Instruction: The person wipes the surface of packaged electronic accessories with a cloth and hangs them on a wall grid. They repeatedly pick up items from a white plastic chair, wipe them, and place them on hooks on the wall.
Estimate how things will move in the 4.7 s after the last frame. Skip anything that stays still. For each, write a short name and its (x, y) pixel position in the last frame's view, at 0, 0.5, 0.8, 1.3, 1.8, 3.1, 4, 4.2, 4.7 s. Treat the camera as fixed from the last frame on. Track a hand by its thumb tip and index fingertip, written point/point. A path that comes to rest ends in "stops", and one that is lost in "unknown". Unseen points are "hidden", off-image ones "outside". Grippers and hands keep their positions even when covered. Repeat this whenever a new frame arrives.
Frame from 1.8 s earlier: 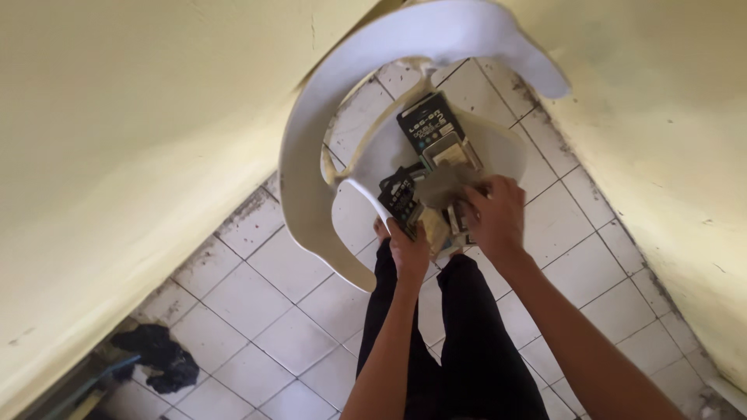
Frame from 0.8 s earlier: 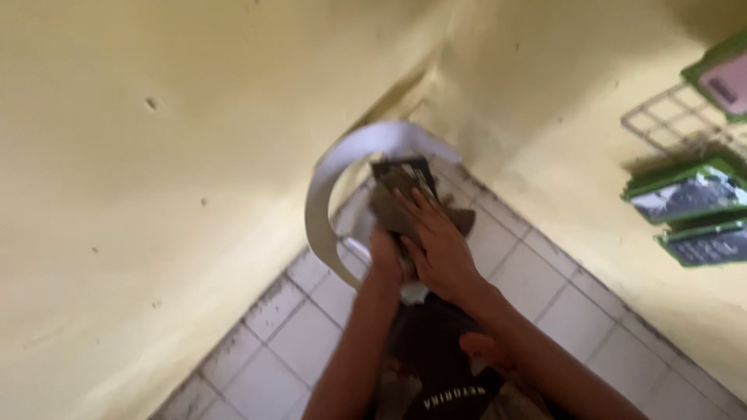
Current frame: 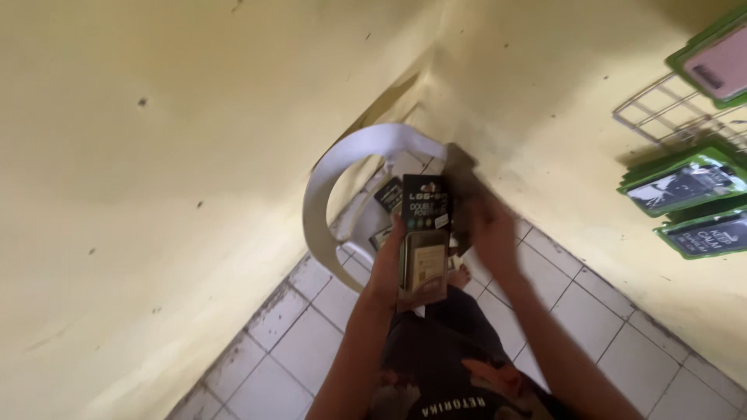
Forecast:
gray-brown cloth: (463, 187) (475, 217) (481, 217) (407, 186) (389, 230) (408, 260) (405, 239) stops
black Log-On battery package: (425, 239) (431, 225) (430, 229) (417, 246) (404, 211) (353, 242) (404, 275) (472, 291) outside
left hand: (390, 216)/(439, 221) (419, 226)/(388, 196) (420, 232)/(419, 210) (389, 223)/(428, 212) (371, 213)/(403, 190) (352, 253)/(347, 245) (400, 283)/(399, 278) (462, 294)/(461, 293) outside
right hand: (473, 198)/(478, 175) (458, 237)/(449, 237) (495, 224)/(475, 217) (423, 237)/(417, 194) (404, 287)/(390, 245) (414, 251)/(417, 252) (460, 277)/(469, 265) (512, 305)/(514, 283) outside

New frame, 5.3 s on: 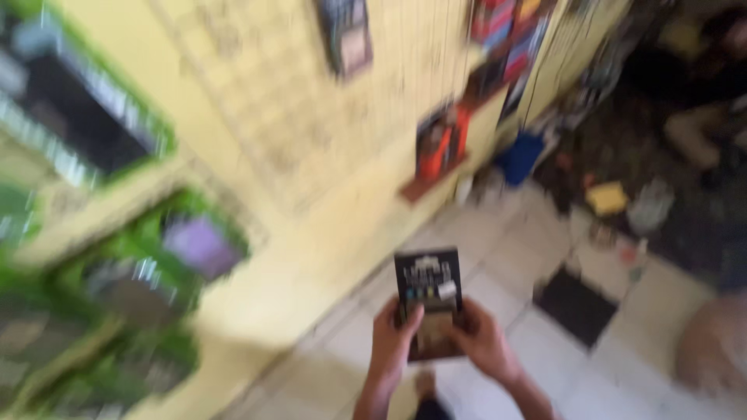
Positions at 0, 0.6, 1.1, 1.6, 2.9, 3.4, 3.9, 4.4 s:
black Log-On battery package: (431, 303) (404, 113) (354, 46) (346, 44) hidden hidden hidden hidden
left hand: (422, 310)/(420, 301) (398, 121)/(393, 121) (353, 47)/(341, 49) (345, 50)/(318, 56) outside outside outside outside
right hand: (444, 325)/(444, 305) (420, 135)/(419, 125) (371, 63)/(368, 57) (361, 64)/(368, 65) outside outside outside outside

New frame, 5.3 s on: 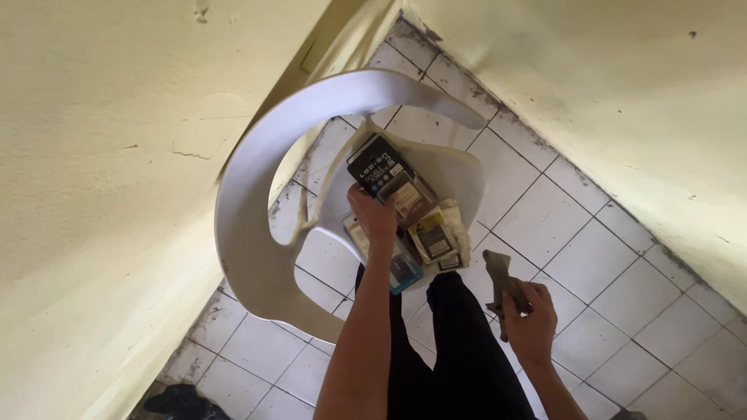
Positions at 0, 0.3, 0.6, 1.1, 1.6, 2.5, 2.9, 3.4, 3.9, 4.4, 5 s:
gray-brown cloth: (505, 286) (520, 296) (569, 329) outside outside outside hidden outside (445, 255) (402, 194) (554, 382)
black Log-On battery package: (393, 181) (399, 197) (414, 254) outside outside outside outside outside outside (314, 399) outside
left hand: (394, 196)/(361, 185) (400, 206)/(372, 187) (405, 269)/(400, 243) outside/(415, 390) outside outside outside outside (148, 418)/(256, 341) (248, 368)/(302, 323) outside/(743, 385)
right hand: (506, 293)/(512, 279) (522, 294)/(529, 282) (565, 340)/(575, 303) outside outside outside unknown

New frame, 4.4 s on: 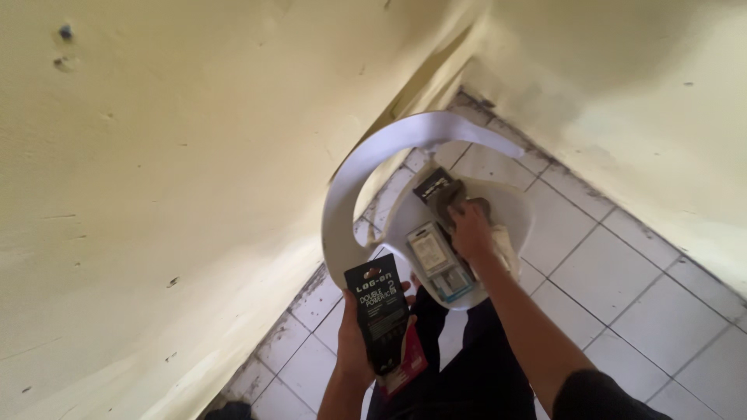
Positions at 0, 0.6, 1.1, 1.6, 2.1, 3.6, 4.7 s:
gray-brown cloth: (458, 204) (482, 227) stops
black Log-On battery package: (386, 323) (707, 391) outside outside hidden hidden hidden
left hand: (344, 288)/(381, 269) outside/(742, 319) outside outside unknown
right hand: (454, 228)/(452, 207) outside/(733, 407) outside outside unknown

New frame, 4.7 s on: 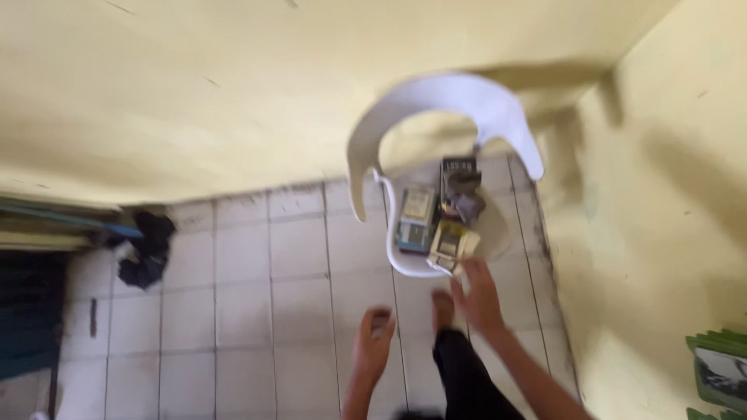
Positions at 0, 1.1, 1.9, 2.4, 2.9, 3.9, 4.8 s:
gray-brown cloth: (465, 196) (529, 251) (548, 147) (597, 206) (521, 199) (469, 159) (434, 214)
black Log-On battery package: (460, 181) (466, 169) (524, 178) (541, 237) (512, 119) (457, 180) (350, 223)
left hand: (391, 315)/(387, 307) (468, 207)/(440, 189) (518, 253)/(528, 211) (517, 288)/(532, 237) (440, 126)/(538, 124) (415, 173)/(475, 162) (348, 213)/(372, 226)
right hand: (452, 279)/(457, 258) (533, 282)/(538, 277) (517, 196)/(549, 161) (610, 195)/(593, 193) (479, 261)/(471, 197) (476, 237)/(457, 172) (431, 235)/(447, 219)

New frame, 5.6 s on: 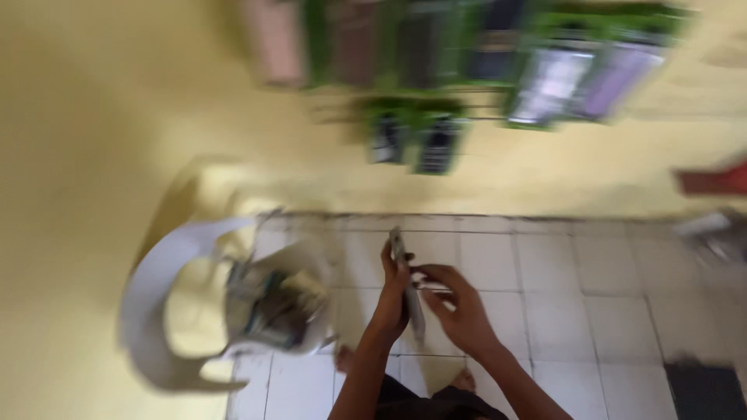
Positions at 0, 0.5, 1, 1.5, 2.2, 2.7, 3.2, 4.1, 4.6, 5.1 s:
gray-brown cloth: (284, 306) (284, 306) (284, 306) (284, 306) (284, 306) (284, 306) (284, 306) (284, 306) (279, 304) (321, 263)
black Log-On battery package: (407, 283) (729, 312) outside outside outside outside hidden hidden hidden hidden
left hand: (397, 259)/(399, 238) (699, 321)/(696, 295) outside outside outside outside (594, 286)/(578, 270) (330, 351)/(324, 350) (266, 319)/(262, 317) (272, 262)/(238, 279)
right hand: (423, 289)/(420, 268) outside/(739, 323) outside outside outside outside (595, 206)/(583, 211) (323, 307)/(318, 296) (292, 307)/(290, 298) (335, 257)/(331, 255)

